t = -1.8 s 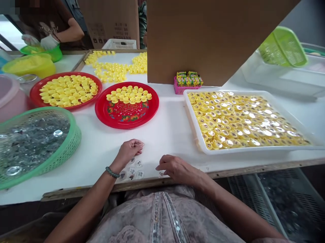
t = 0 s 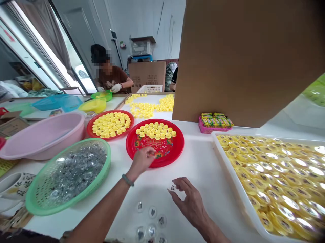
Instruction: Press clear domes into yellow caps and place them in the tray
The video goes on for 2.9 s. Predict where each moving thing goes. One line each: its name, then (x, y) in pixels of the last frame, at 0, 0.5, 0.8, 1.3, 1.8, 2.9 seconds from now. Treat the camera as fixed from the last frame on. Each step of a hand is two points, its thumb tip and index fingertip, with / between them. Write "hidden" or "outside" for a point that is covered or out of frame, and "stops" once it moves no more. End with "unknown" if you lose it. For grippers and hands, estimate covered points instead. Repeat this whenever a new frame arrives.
clear printed dome: (173, 187) (176, 185) (176, 188) (180, 193) (174, 189) (172, 184)
yellow cap: (138, 132) (139, 135) (139, 137) (171, 188) stops
left hand: (154, 155)/(155, 152) (140, 134)/(142, 131) (140, 139)/(140, 137) (168, 190)/(177, 189) (168, 188)/(171, 183) (169, 183)/(170, 176)
right hand: (173, 191)/(172, 184) (176, 189)/(175, 179) (177, 191)/(175, 182) (181, 198)/(178, 187) (177, 193)/(171, 186) (175, 192)/(171, 189)

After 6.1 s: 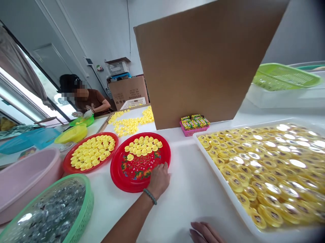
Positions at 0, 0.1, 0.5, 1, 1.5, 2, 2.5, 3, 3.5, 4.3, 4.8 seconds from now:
red floral plate: (141, 162) (141, 163) (146, 175) (142, 177) (135, 186) (132, 186) stops
clear printed dome: hidden hidden hidden hidden hidden outside outside outside (173, 228) (187, 223) (192, 231)
yellow cap: (160, 144) (160, 144) (160, 144) (160, 144) (160, 144) (160, 144) (160, 144) (160, 144) (160, 144) (160, 188) (158, 187)
left hand: (170, 171)/(168, 165) (167, 175)/(168, 167) (157, 217)/(163, 206) (119, 226)/(127, 214) (99, 237)/(109, 216) outside outside outside (171, 226)/(173, 227) (159, 198)/(161, 192) (158, 196)/(160, 188)

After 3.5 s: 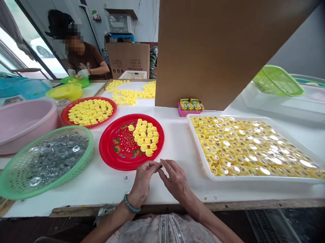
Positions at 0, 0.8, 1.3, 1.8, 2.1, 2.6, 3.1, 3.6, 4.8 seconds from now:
clear printed dome: (160, 165) (169, 165) (173, 167) (178, 171) (175, 173) (168, 168) (168, 168) (169, 169) (215, 161)
yellow cap: (149, 153) (151, 150) (150, 150) (167, 169) (166, 171) (167, 169) (167, 171) (169, 171) (215, 162)
left hand: (160, 163)/(160, 165) (151, 152)/(153, 149) (150, 150)/(153, 146) (170, 174)/(167, 169) (163, 175)/(165, 166) (164, 168)/(168, 167) (165, 167)/(169, 167) (171, 167)/(168, 167) (136, 177)/(134, 176)
right hand: (161, 169)/(158, 160) (170, 169)/(168, 160) (173, 171)/(171, 162) (178, 175)/(176, 167) (175, 177)/(174, 169) (170, 171)/(167, 167) (172, 169)/(170, 171) (171, 172)/(170, 171) (211, 162)/(211, 158)

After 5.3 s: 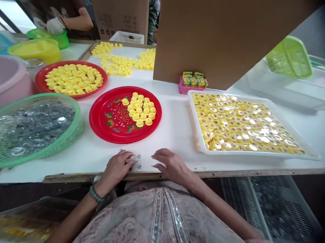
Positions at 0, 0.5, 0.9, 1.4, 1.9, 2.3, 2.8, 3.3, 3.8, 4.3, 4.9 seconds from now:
clear printed dome: (136, 158) (140, 152) (149, 150) (156, 141) (157, 141) (156, 137) (163, 138) (169, 146) (159, 147) stops
yellow cap: (140, 124) (140, 124) (140, 124) (140, 124) (140, 124) (140, 124) (141, 121) (156, 146) (156, 148) (158, 149) (159, 149)
left hand: (135, 159)/(136, 155) (136, 155)/(140, 153) (151, 152)/(152, 152) (156, 141)/(157, 138) (158, 143)/(157, 143) (156, 136)/(156, 137) (143, 122)/(141, 119) (156, 147)/(158, 144) (156, 150)/(159, 140) (155, 148)/(159, 141) (155, 146)/(160, 141)
right hand: (157, 163)/(152, 157) (145, 159)/(143, 159) (151, 155)/(151, 151) (158, 143)/(158, 144) (162, 140)/(159, 142) (156, 141)/(153, 135) (161, 141)/(162, 137) (168, 149)/(166, 143) (161, 149)/(155, 145) (163, 149)/(158, 147) (163, 149)/(158, 149)

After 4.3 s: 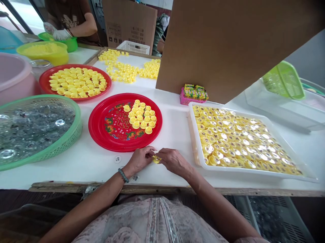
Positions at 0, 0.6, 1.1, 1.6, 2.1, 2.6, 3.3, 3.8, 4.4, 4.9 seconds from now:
clear printed dome: (157, 157) (157, 158) (157, 158) (159, 157) (215, 158) hidden hidden hidden hidden hidden
yellow cap: (156, 159) (156, 160) (157, 160) (159, 158) (215, 160) hidden hidden hidden hidden hidden
clear printed dome: hidden hidden hidden hidden hidden hidden (127, 171) (149, 161) (154, 162) (156, 159)
left hand: (153, 159)/(157, 151) (153, 157)/(158, 152) (157, 159)/(160, 155) (163, 158)/(160, 154) (160, 161)/(156, 157) unknown
right hand: (161, 160)/(156, 158) (161, 160)/(156, 160) (157, 163)/(157, 160) (159, 163)/(159, 162) (213, 160)/(213, 156) (210, 161)/(203, 156) (146, 168)/(142, 172) (155, 163)/(150, 163) (154, 164)/(155, 163) (157, 159)/(156, 160)

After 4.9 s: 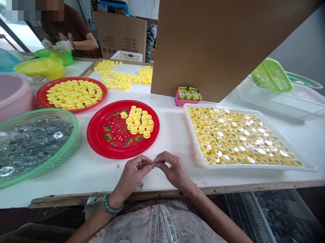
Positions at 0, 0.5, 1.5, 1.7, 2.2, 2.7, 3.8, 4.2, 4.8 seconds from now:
clear printed dome: (155, 163) (153, 155) (171, 152) (170, 154) (170, 156) (173, 158) (161, 158) (160, 158) (163, 159)
yellow cap: (147, 134) (147, 134) (148, 134) (147, 134) (146, 133) (160, 154) (160, 160) (159, 160) (162, 161)
left hand: (154, 164)/(154, 164) (153, 155)/(155, 151) (147, 133)/(149, 131) (146, 133)/(148, 132) (146, 134)/(148, 129) (158, 154)/(164, 148) (157, 161)/(161, 154) (157, 160)/(161, 154) (160, 160)/(160, 154)
right hand: (156, 162)/(155, 163) (153, 159)/(152, 152) (168, 156)/(169, 149) (168, 158)/(169, 151) (168, 159)/(169, 153) (170, 162)/(170, 154) (162, 162)/(160, 160) stops

